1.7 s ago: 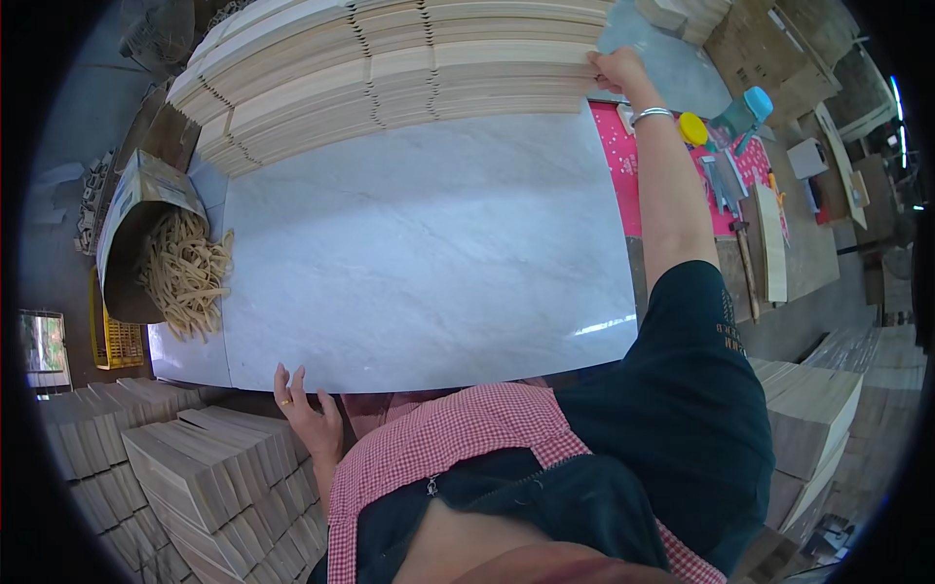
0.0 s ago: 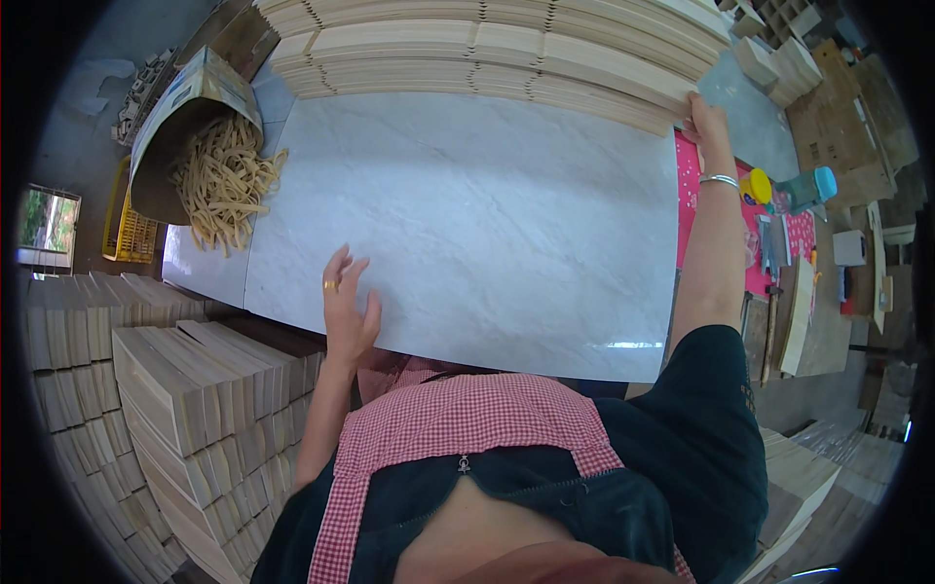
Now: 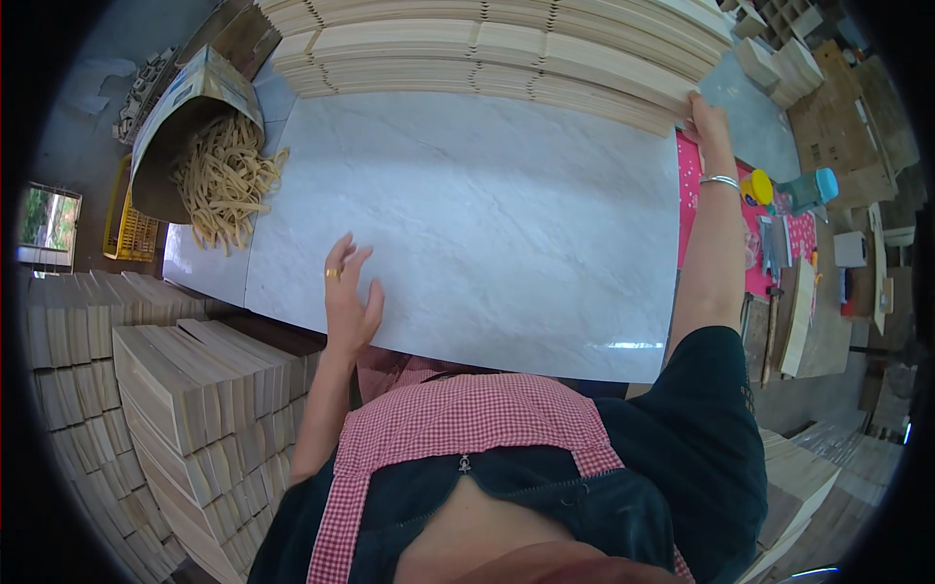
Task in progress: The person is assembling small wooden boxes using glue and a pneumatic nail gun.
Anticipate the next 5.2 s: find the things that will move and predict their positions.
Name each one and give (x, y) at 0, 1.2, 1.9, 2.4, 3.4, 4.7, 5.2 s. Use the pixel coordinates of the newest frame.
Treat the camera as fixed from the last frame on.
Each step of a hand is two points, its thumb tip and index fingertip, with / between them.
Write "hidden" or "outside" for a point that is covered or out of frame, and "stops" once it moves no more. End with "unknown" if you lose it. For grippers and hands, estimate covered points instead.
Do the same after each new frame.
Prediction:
bundle of grooved wooden slats: (497, 47) (501, 209) (508, 242) (512, 240) (509, 209) (516, 240) (516, 241)
grooved wooden slat forming a box frame: hidden hidden hidden hidden (518, 237) (497, 328) (502, 313)
pneumatic nail gun: hidden (733, 329) (725, 304) (742, 307) (737, 327) stops
left hand: (374, 285)/(372, 251) (403, 187)/(410, 190) (403, 286)/(401, 252) (366, 251)/(387, 202) (361, 241)/(371, 203) (351, 315)/(341, 277) (327, 284)/(304, 254)
right hand: (690, 91)/(690, 108) (689, 257)/(697, 255) (710, 323)/(728, 317) (720, 327)/(736, 327) (642, 270)/(644, 240) (619, 357)/(634, 326) (658, 335)/(671, 318)

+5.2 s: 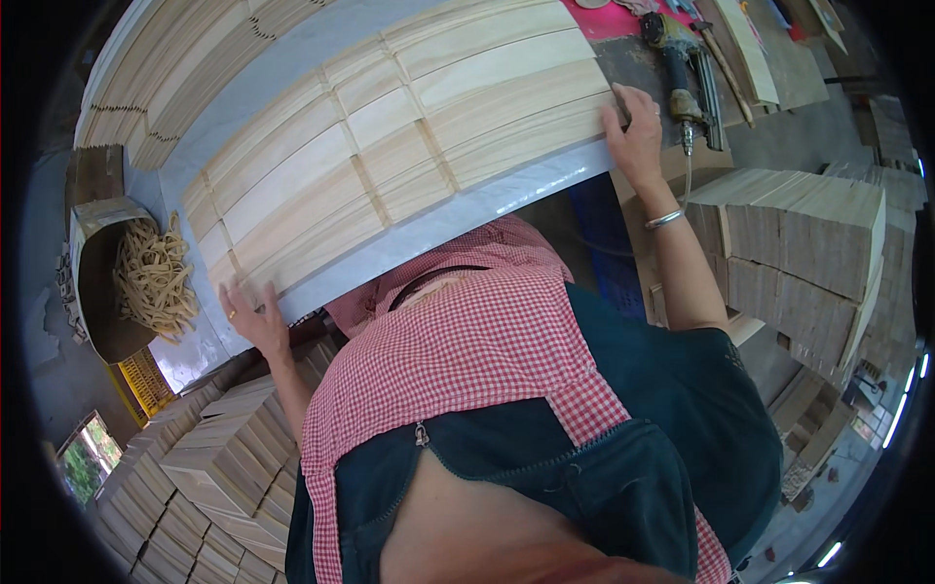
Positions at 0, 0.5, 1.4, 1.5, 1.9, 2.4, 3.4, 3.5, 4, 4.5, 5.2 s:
white glue bottle with red nozzle: outside outside outside outside outside outside outside outside (605, 10) (605, 12) (648, 79)
left hand: (275, 282)/(242, 274) (248, 281)/(222, 289) (218, 244)/(201, 255) (214, 234)/(198, 244) (215, 230)/(200, 238) (205, 209)/(184, 215) (303, 131)/(279, 108) (366, 102)/(341, 71) (435, 78)/(404, 44) unknown
right hand: (598, 118)/(599, 93) (605, 107)/(609, 86) (593, 46)/(594, 32) (582, 39)/(583, 26) (579, 41)/(580, 25) (561, 12)/outside outside outside (619, 1)/(627, 15) (613, 5)/(627, 19) (659, 71)/(671, 84)

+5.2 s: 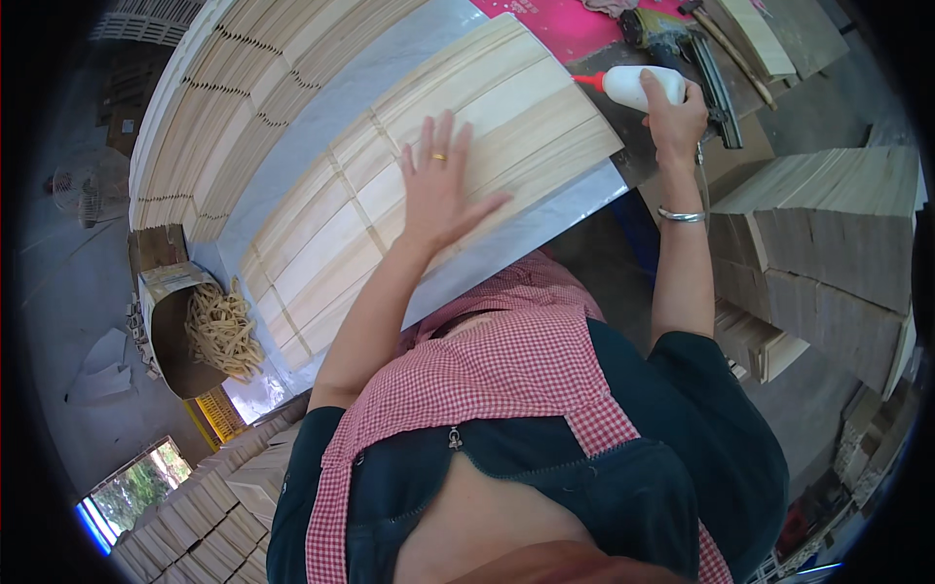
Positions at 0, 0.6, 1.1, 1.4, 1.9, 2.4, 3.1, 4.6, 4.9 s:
white glue bottle with red nozzle: (638, 88) (686, 155) (663, 129) (646, 108) (629, 87) (597, 45) (623, 66) (527, 218) (497, 181)
right hand: (646, 75)/(668, 84) (695, 144)/(709, 150) (672, 119)/(686, 126) (653, 99)/(668, 108) (633, 77)/(657, 87) (598, 34)/(625, 45) (627, 48)/(647, 61) (527, 215)/(552, 198) (495, 172)/(516, 148)

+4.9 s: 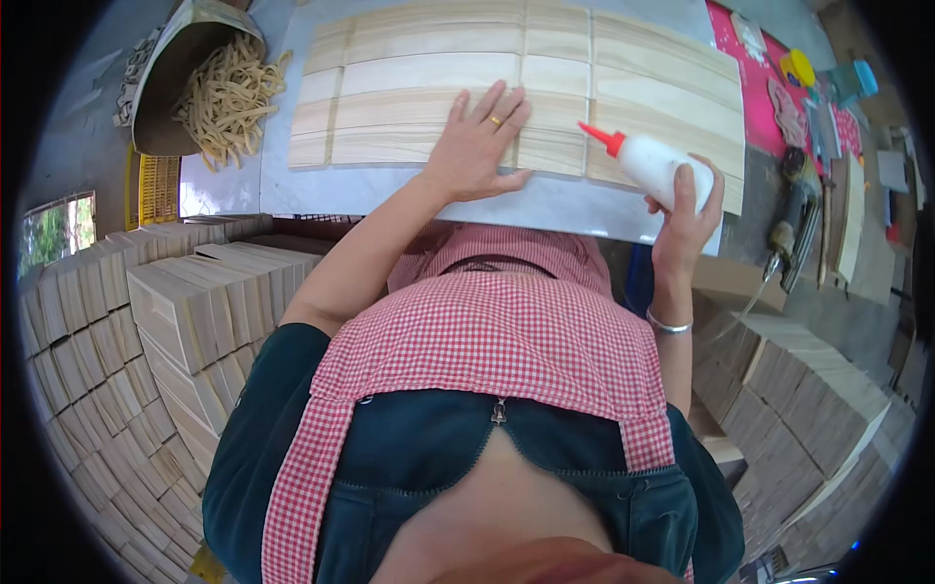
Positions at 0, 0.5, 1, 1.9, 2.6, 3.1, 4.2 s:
white glue bottle with red nozzle: (662, 171) (588, 8) (599, 65) (468, 12) (411, 25) (392, 97) (753, 117)
right hand: (676, 166)/(689, 162) outside/(613, 20) (601, 57)/(626, 67) (468, 2)/(495, 8) (402, 20)/(436, 13) (382, 97)/(416, 77) (747, 120)/(767, 137)

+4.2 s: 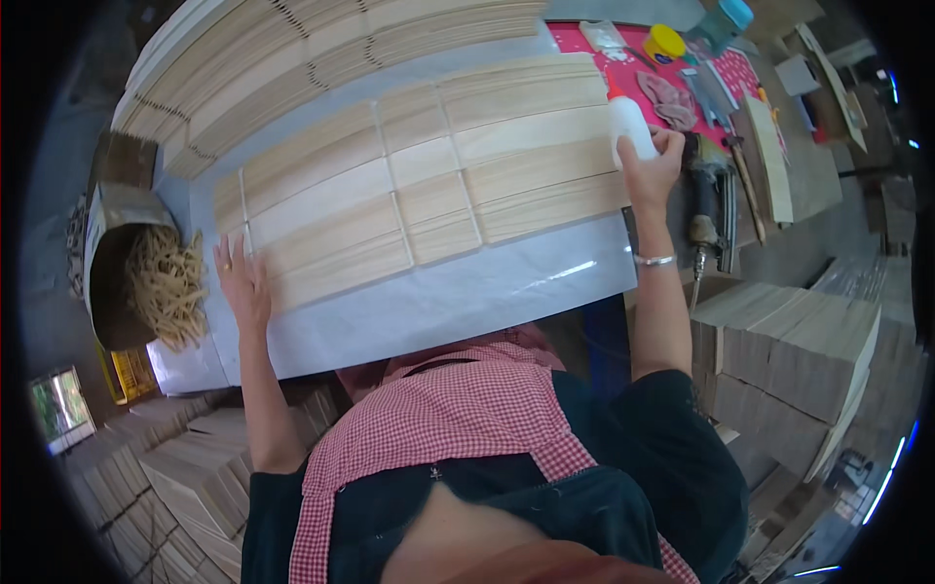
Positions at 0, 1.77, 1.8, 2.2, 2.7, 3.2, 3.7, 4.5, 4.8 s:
grooved wooden slat forming a box frame: (443, 237) (443, 211) (442, 208) (431, 130) (399, 216) (421, 240) (425, 241) (449, 257) (449, 252)
white glue bottle with red nozzle: (630, 128) (629, 73) stops
left hand: (257, 260)/(239, 237) (274, 337)/(268, 327) (273, 338)/(272, 337) (298, 300)/(294, 293) (300, 277)/(292, 253) (318, 293)/(306, 275) (346, 352)/(308, 294) (353, 350)/(311, 287) (360, 347)/(313, 288)
right hand: (623, 136)/(650, 143) (595, 189)/(600, 181) (604, 183)/(608, 177) (550, 158)/(548, 143) (424, 289)/(420, 276) (428, 317)/(435, 306) (402, 331)/(385, 320) (204, 273)/(201, 261) (139, 258)/(145, 249)

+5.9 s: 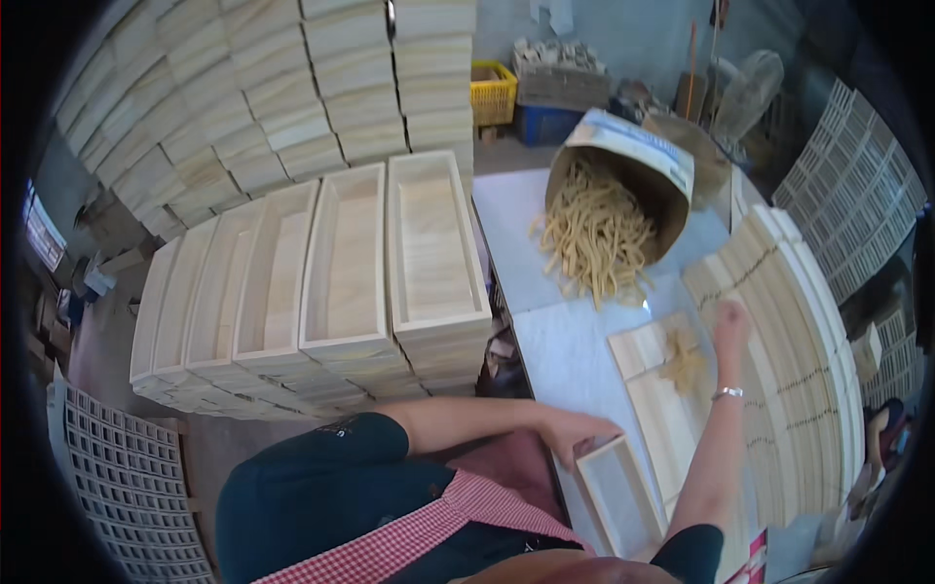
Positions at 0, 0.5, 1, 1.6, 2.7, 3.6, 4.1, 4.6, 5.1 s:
grooved wooden slat forming a box frame: (622, 499) (615, 491) (620, 492) (625, 502) (608, 503) (600, 506) (609, 500) (612, 506) (628, 519)
tan rubber band: hidden (674, 393) (650, 416) (602, 447) (577, 436) (565, 441) (582, 426) (592, 438) (607, 447)
small bunch of tan rubber bands: (682, 362) (662, 389) (662, 389) (662, 389) (687, 407) (699, 375) hidden hidden hidden
left hand: (567, 470)/(622, 438) (564, 457)/(616, 416) (562, 463)/(628, 405) (565, 460)/(619, 424) (621, 373)/(649, 353) (676, 327)/(678, 318) (592, 405)/(599, 391) (562, 446)/(580, 430) (595, 434)/(592, 432)
right hand: (724, 309)/(721, 312) (679, 377)/(677, 387) (652, 425)/(652, 429) (559, 469)/(562, 473) (631, 568)/(652, 552) (626, 571)/(648, 555) (639, 578)/(642, 568) (622, 574)/(629, 567) (666, 578)/(656, 578)

